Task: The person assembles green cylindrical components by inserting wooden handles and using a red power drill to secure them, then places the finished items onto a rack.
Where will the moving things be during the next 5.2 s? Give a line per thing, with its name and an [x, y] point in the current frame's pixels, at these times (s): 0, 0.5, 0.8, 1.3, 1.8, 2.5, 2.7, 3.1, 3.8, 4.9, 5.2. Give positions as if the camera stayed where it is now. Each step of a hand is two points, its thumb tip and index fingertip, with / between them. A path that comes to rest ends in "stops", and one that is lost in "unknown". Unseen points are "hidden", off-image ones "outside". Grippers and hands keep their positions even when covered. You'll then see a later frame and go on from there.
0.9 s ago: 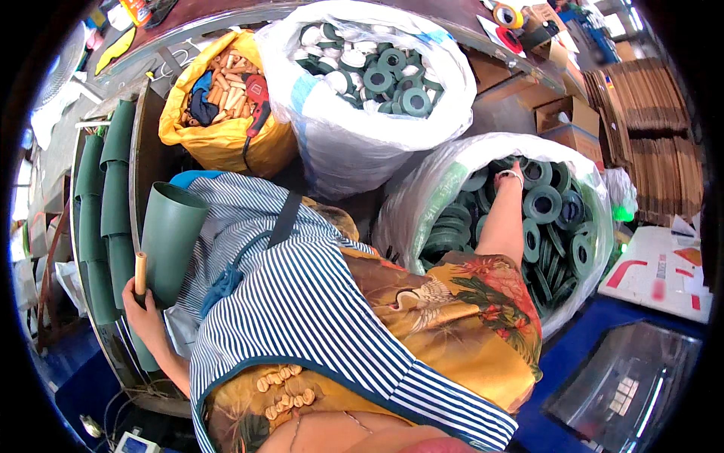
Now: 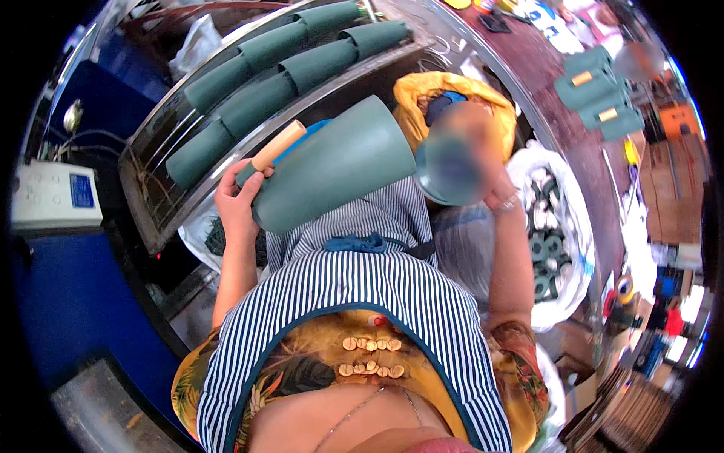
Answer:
green jug body with wooden handle: [330, 165] [331, 137] [364, 127] [364, 165] [349, 137] [443, 100] [558, 77] [580, 95] [581, 84] stops
round green base cap: [449, 169] [424, 105] [461, 116] [453, 155] [430, 129] hidden hidden hidden hidden hidden hidden
left hand: [261, 172]/[256, 158] [246, 153]/[240, 135] [267, 99]/[275, 93] [287, 102]/[298, 113] [302, 142]/[300, 123] [415, 113]/[442, 92] [321, 135]/[325, 108] [290, 161]/[282, 141] [278, 148]/[275, 144] [253, 317]/[255, 317] [250, 322]/[254, 323]
right hand: [481, 150]/[469, 147] [436, 120]/[423, 90] [459, 159]/[459, 107] [439, 239]/[441, 171] [438, 126]/[413, 115] [467, 118]/[468, 103] [574, 111]/[571, 112] [588, 103]/[586, 104] [412, 113]/[406, 95] [385, 142]/[377, 121] [403, 133]/[397, 113]

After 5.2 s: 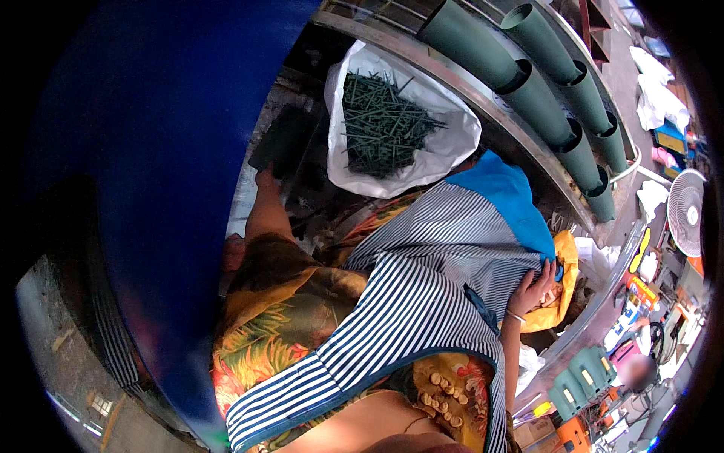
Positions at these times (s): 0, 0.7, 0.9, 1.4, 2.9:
green jug body without wooden handle: [283, 140] [371, 134] [406, 139] [414, 132] outside
left hand: [267, 156]/[267, 158] [307, 103]/[324, 107] [357, 91]/[372, 100] [346, 76]/[374, 89] outside
right hand: [534, 270]/[549, 259] [400, 187]/[405, 145] [410, 191]/[422, 156] [420, 181]/[436, 147] [609, 190]/[608, 198]

